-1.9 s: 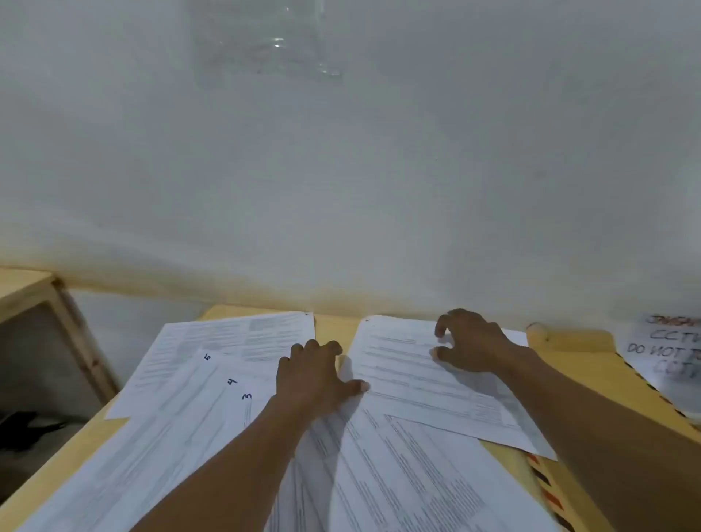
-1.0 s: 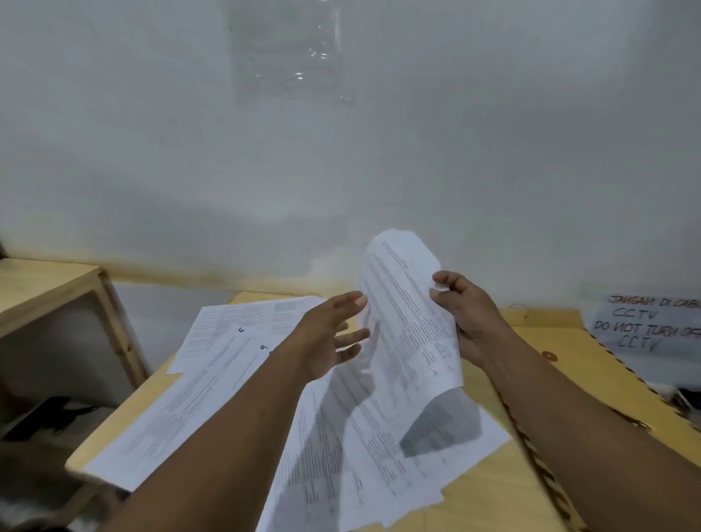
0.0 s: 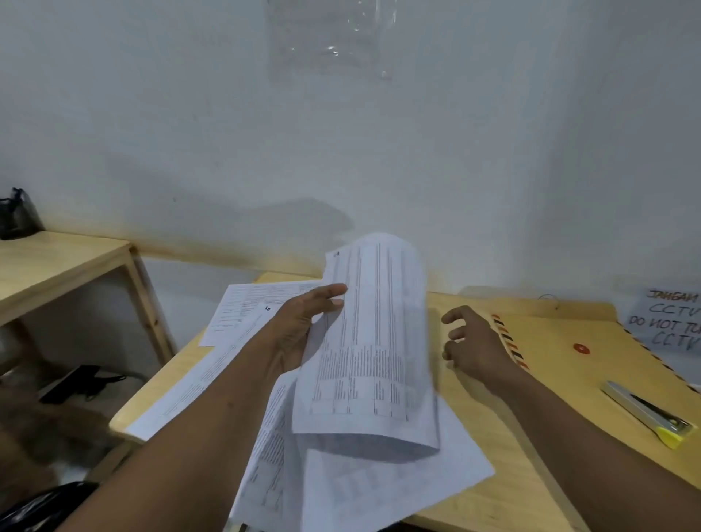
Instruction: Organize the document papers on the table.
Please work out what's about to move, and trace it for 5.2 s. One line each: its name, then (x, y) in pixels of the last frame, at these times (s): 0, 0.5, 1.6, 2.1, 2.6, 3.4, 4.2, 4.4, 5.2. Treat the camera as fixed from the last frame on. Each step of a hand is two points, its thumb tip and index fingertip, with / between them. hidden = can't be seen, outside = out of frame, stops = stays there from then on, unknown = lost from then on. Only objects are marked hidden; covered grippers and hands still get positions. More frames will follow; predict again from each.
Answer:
printed paper sheet marked 1: (367, 340) (358, 361) (345, 383) (362, 363) (327, 384) (351, 359) (258, 386) (294, 392) (235, 399)
printed paper sheet marked 2: (422, 466) (373, 479) (422, 379) (417, 330) hidden hidden hidden hidden hidden
printed paper sheet marked 3: (340, 488) (340, 488) (340, 488) (340, 488) (422, 372) (427, 364) hidden hidden hidden
printed paper sheet marked 4: (268, 461) (268, 461) (268, 461) (268, 461) (268, 461) (268, 461) (341, 440) (344, 445) hidden
printed paper sheet marked 5: (197, 378) (197, 378) (197, 378) (197, 378) (197, 378) (197, 378) (197, 378) (197, 378) (328, 351)
left hand: (341, 305)/(349, 292) (316, 323)/(321, 314) (314, 337)/(321, 332) (330, 329)/(337, 320) (304, 343)/(305, 330) (317, 329)/(315, 304) (219, 350)/(236, 329) (256, 343)/(272, 323) (196, 364)/(214, 345)
right hand: (453, 350)/(444, 328) (406, 384)/(409, 373) (421, 359)/(444, 340) (425, 332)/(434, 304) (428, 351)/(440, 334) (412, 302)/(414, 302) (401, 346)/(397, 319) (384, 321)/(390, 292) (327, 358)/(329, 343)

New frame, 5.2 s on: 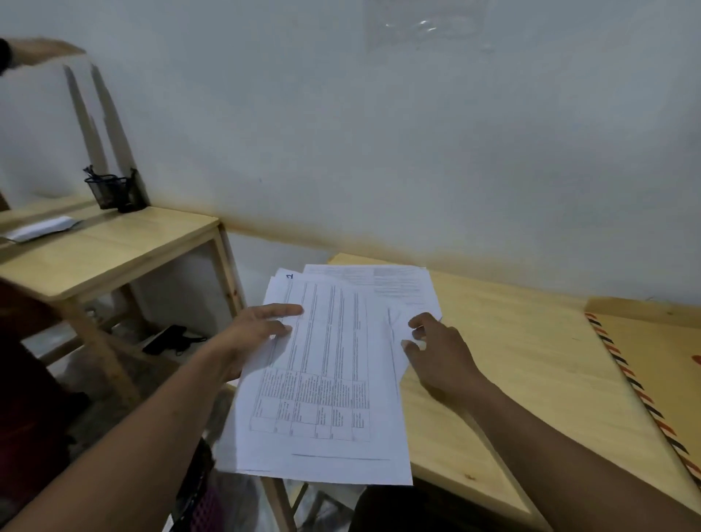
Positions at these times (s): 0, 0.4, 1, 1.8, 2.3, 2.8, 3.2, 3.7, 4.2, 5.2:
printed paper sheet marked 1: (321, 367) (327, 373) (359, 378) (383, 363) (384, 353) (345, 353) (371, 364) (419, 369) (440, 354) (498, 274)
printed paper sheet marked 5: (400, 335) (419, 352) (437, 346) (466, 380) hidden hidden hidden hidden hidden hidden
printed paper sheet: (383, 285) (383, 285) (383, 285) hidden hidden (441, 312) (480, 387) (506, 391) hidden hidden
left hand: (288, 332)/(303, 316) (298, 332)/(314, 318) (329, 333)/(346, 323) (345, 317)/(361, 312) (339, 314)/(349, 305) (314, 309)/(328, 296) (345, 315)/(360, 302) (377, 318)/(393, 304) (396, 301)/(398, 285) (449, 265)/(448, 248)
right hand: (408, 340)/(410, 326) (433, 344)/(463, 323) (440, 344)/(463, 323) (433, 314)/(464, 282) (431, 299)/(440, 278) (455, 336)/(449, 340) (480, 346)/(501, 333) (501, 316)/(504, 297) (499, 295)/(506, 260) (553, 290)/(537, 287)

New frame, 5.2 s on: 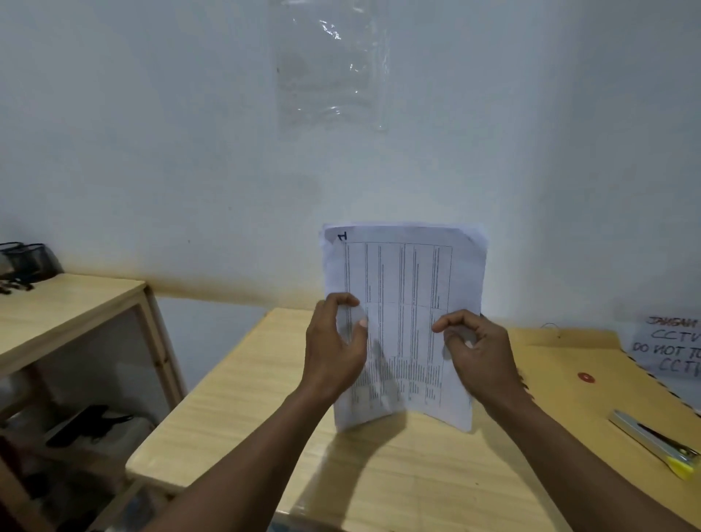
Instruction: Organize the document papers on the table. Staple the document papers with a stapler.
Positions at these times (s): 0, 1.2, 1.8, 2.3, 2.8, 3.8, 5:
printed paper sheet marked 1: (403, 324) (458, 461) (475, 472) (480, 480) (463, 473) (532, 495) (422, 444)
silver and yellow stapler: (657, 443) (657, 443) (657, 443) (657, 443) (657, 443) (639, 435) (427, 323)
left hand: (362, 319)/(358, 303) (396, 397)/(412, 398) (438, 374)/(451, 371) (443, 381)/(462, 396) (426, 375)/(448, 383) (518, 390)/(528, 384) (400, 348)/(403, 325)
right hand: (451, 333)/(435, 332) (479, 352)/(470, 352) (483, 365)/(472, 359) (482, 369)/(470, 375) (475, 366)/(463, 371) (646, 448)/(656, 442) (415, 324)/(420, 324)

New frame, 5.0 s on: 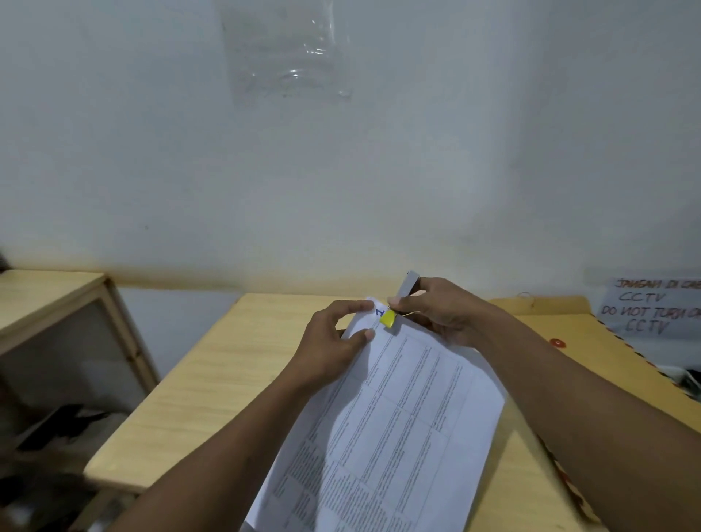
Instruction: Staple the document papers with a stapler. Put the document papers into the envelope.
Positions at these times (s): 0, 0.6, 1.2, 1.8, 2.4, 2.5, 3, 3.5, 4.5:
printed paper sheet marked 1: (389, 428) (359, 423) (354, 425) (359, 408) (369, 414) (371, 405) stops
silver and yellow stapler: (401, 299) (376, 299) (371, 305) (403, 314) (397, 348) (397, 349) stops
brown string-tie envelope with striped border: (592, 362) (592, 362) (592, 362) (592, 362) (592, 362) (592, 362) (628, 407) (639, 395) (551, 386)
left hand: (372, 327)/(374, 303) (350, 326)/(349, 302) (347, 335)/(348, 310) (316, 335)/(312, 315) (327, 353)/(335, 334) (331, 351)/(337, 330) (467, 359)/(473, 338) (525, 390)/(536, 386) (508, 389)/(506, 372)
right hand: (386, 302)/(392, 301) (364, 303)/(366, 304) (359, 306)/(362, 308) (400, 323)/(398, 312) (393, 354)/(393, 335) (395, 353)/(398, 327) (534, 380)/(552, 361) (586, 401)/(582, 384) (573, 390)/(548, 372)

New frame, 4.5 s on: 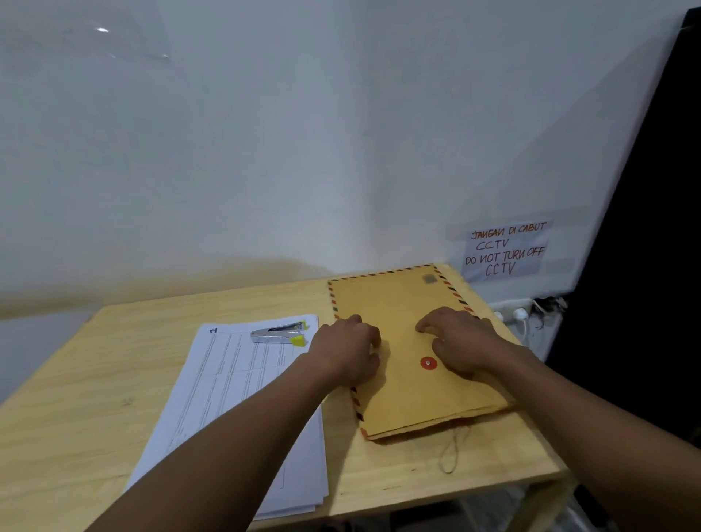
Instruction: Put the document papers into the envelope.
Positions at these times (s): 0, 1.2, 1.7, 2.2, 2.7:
printed paper sheet marked 1: (235, 400) (235, 400) (235, 400) (232, 425) (237, 420)
silver and yellow stapler: (280, 333) (274, 326) (262, 306) (256, 310) (256, 310)
left hand: (379, 351)/(379, 336) (212, 359)/(217, 351) (215, 359)/(217, 349) (207, 384)/(195, 373) (211, 382)/(205, 367)
right hand: (434, 339)/(416, 327) (275, 324)/(274, 318) (266, 306)/(266, 296) (283, 370)/(295, 359) (274, 366)/(283, 353)

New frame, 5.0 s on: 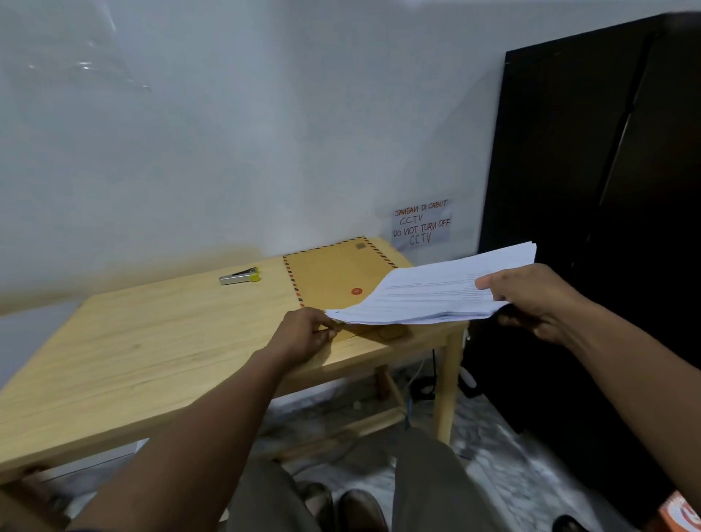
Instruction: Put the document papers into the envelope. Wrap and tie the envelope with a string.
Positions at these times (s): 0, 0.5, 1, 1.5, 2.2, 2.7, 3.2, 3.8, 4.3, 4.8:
printed paper sheet marked 1: (438, 291) (429, 335) (420, 317) (421, 306) (397, 314) (364, 322) (347, 325) hidden hidden hidden
brown string-tie envelope with striped border: (342, 274) (345, 278) (344, 275) (344, 275) (345, 274) (330, 274) (327, 277) (326, 279) (316, 283) (316, 284)
left hand: (331, 332)/(338, 328) (325, 328)/(325, 306) (324, 330)/(329, 305) (324, 334)/(328, 310) (342, 339)/(344, 314) (331, 340)/(332, 319) (326, 341)/(329, 321) (329, 341)/(322, 327) (290, 328)/(291, 319) (307, 331)/(310, 327)
right hand: (483, 289)/(478, 285) (507, 331)/(499, 325) (473, 306)/(468, 300) (471, 298)/(475, 291) (421, 313)/(417, 297) (382, 329)/(388, 316) (365, 315)/(371, 309) (362, 334)/(363, 324) (334, 313)/(335, 313) (344, 320)/(344, 320)

